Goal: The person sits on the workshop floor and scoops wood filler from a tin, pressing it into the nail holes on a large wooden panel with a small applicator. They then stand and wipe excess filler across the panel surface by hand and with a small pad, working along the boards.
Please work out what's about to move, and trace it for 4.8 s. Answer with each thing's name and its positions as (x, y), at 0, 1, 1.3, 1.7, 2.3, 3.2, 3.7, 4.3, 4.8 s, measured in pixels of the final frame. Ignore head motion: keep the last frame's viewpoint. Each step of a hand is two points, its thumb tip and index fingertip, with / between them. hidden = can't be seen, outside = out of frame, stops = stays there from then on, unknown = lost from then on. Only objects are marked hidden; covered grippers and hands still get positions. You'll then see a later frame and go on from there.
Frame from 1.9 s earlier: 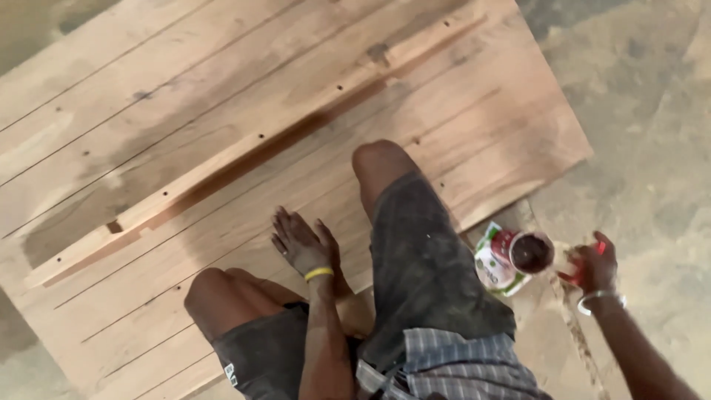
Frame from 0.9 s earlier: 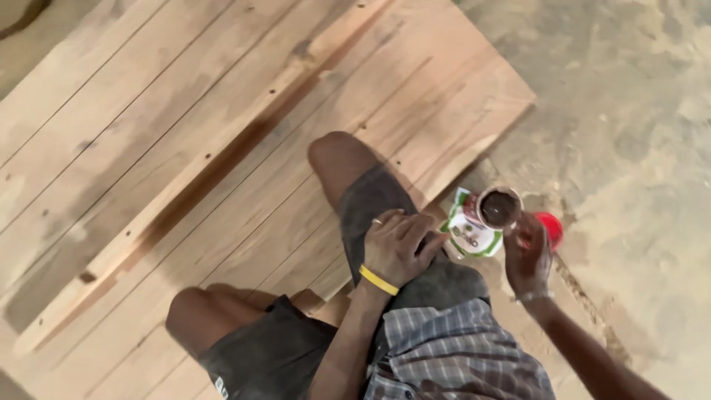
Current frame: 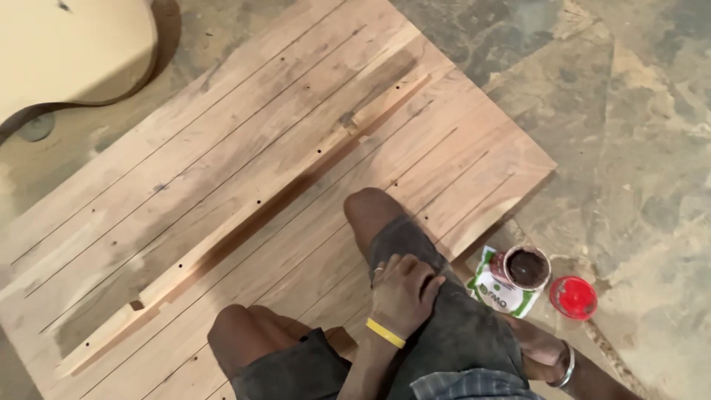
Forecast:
small flat metal scraper: hidden hidden hidden hidden hidden (556, 305) (556, 262) (551, 261) (519, 264)
left hand: (440, 277)/(430, 276) (449, 274)/(447, 250) (436, 273)/(446, 254) (435, 318)/(452, 280) (461, 307)/(469, 269) (486, 315)/(489, 303) (482, 306)/(481, 295) (544, 277)/(521, 260) (501, 280)/(493, 261)

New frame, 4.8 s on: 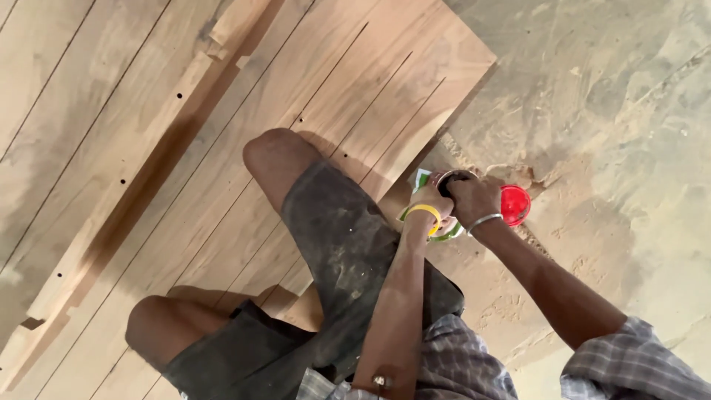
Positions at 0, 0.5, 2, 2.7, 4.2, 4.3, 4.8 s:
red plastic lid: (512, 204) (512, 204) (512, 204) (512, 204) (512, 204) (505, 206) (490, 211)
small flat metal scraper: (453, 187) (459, 189) (462, 193) (442, 184) (500, 192) (489, 184) (455, 155)
tin of wood filler: (453, 186) (449, 188) (453, 199) (432, 189) (402, 225) stops
left hand: (443, 202)/(433, 183) (441, 204)/(435, 195) (438, 200)/(437, 190) (440, 193)/(437, 179) (463, 204)/(478, 174) (479, 206)/(489, 180) (444, 165)/(444, 155)
right hand: (449, 195)/(450, 193) (465, 194)/(456, 189) (470, 195)/(459, 192) (438, 201)/(444, 186) (501, 199)/(493, 188) (497, 193)/(484, 185) (488, 219)/(507, 185)

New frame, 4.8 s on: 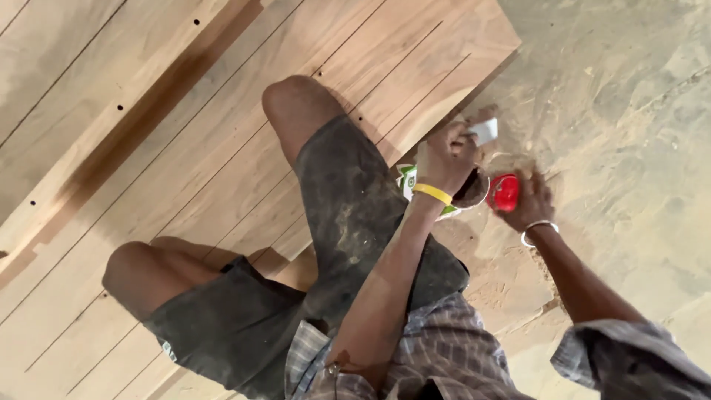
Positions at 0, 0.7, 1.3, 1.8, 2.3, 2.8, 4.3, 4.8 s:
red plastic lid: (507, 192) (490, 221) (510, 204) (463, 181) (466, 159) (515, 218) hidden hidden
small flat metal scraper: (483, 130) (464, 117) (454, 115) (438, 114) (445, 111) (178, 220) (247, 62) (294, 47)
left hand: (471, 139)/(471, 130) (458, 127)/(457, 123) (450, 126)/(450, 127) (435, 124)/(434, 122) (436, 120)/(435, 116) (175, 229)/(164, 205) (173, 174)/(189, 174) (228, 130)/(207, 101)
right hand: (499, 203)/(522, 169) (499, 178)/(512, 172) (488, 209)/(523, 186) (446, 201)/(467, 193) (437, 183)/(454, 139) (490, 219)/(524, 188) (256, 51)/(247, 48) unknown

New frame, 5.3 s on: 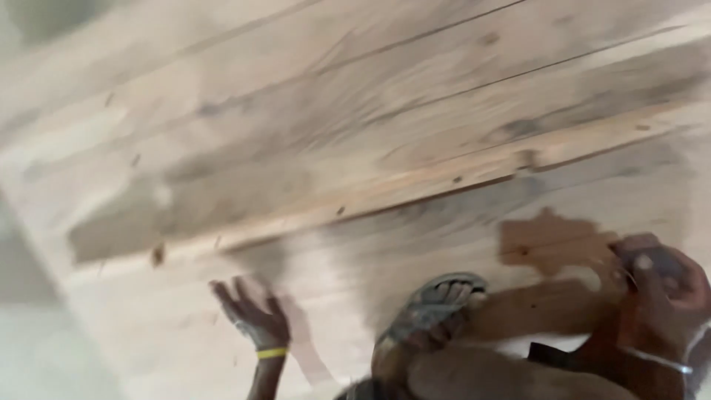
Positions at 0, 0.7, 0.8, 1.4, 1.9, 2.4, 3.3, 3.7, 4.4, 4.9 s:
small flat metal scraper: (644, 260) (661, 134) (660, 129) (658, 119) (651, 128) (637, 231) (691, 172) outside (657, 33) (587, 49)
left hand: (258, 293)/(224, 285) (296, 207)/(288, 187) (294, 204)/(288, 185) (292, 202)/(284, 183) (294, 195)/(284, 176) (294, 196)/(287, 177) (295, 187)/(286, 169) (292, 115)/(251, 83) (303, 1)/outside (303, 3)/outside
right hand: (637, 255)/(638, 252) (665, 139)/(667, 138) (665, 138)/(663, 135) (676, 128)/(657, 128) (664, 127)/(648, 124) (636, 232)/(638, 220) (700, 178)/(691, 166) outside (670, 33)/(650, 36) (595, 60)/(586, 48)

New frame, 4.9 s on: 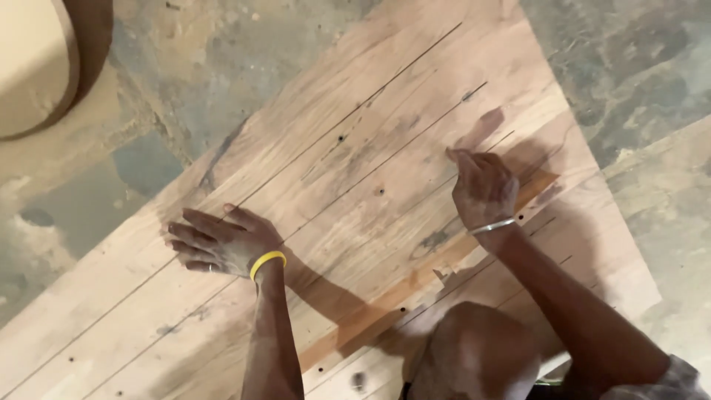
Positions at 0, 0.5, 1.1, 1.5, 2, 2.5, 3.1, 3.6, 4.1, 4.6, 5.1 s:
small flat metal scraper: (458, 156) (478, 165) (472, 77) (497, 32) (487, 1) outside (481, 26) (434, 122) (415, 190) (466, 170) (432, 174)
left hand: (228, 204)/(182, 209) (237, 207)/(194, 212) (235, 210)/(189, 214) (238, 212)/(190, 215) (231, 211)/(185, 216) (235, 214)/(191, 219) (236, 220)/(193, 224) (243, 222)/(200, 228) (246, 224)/(203, 229) (247, 226)/(204, 231) (252, 223)/(210, 227)
right hand: (467, 161)/(457, 155) (499, 151)/(491, 149) (486, 76)/(475, 76) (525, 30)/(499, 38) outside/(504, 7) (519, 4)/(501, 8) (496, 23)/(488, 24) (440, 112)/(428, 115) (429, 191)/(413, 179) (465, 172)/(461, 162) (446, 172)/(435, 170)

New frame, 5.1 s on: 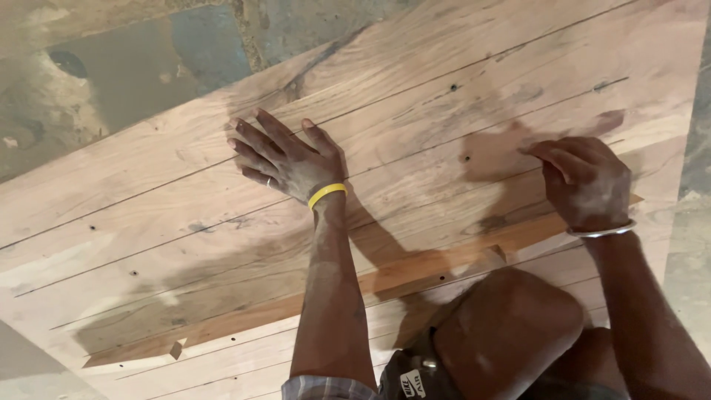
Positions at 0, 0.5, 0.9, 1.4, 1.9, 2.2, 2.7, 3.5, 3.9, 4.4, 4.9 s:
small flat metal scraper: (531, 150) (526, 142) (527, 145) (528, 136) (505, 160) (509, 132) (517, 73) (541, 81) (435, 123) (606, 294) (539, 331)
left hand: (301, 121)/(252, 109) (297, 115)/(248, 103) (298, 111)/(248, 99) (296, 109)/(244, 96) (295, 113)/(244, 100) (288, 110)/(235, 99) (281, 101)/(229, 90) (281, 100)/(226, 87) (283, 94)/(227, 80) (247, 79)/(179, 71) (231, 56)/(148, 42)
right hand: (548, 154)/(539, 148) (544, 145)/(532, 149) (550, 150)/(533, 141) (559, 132)/(538, 133) (517, 154)/(508, 149) (512, 133)/(512, 138) (524, 92)/(515, 86) (542, 77)/(536, 70) (458, 117)/(450, 106) (606, 292)/(603, 278) (536, 334)/(543, 323)

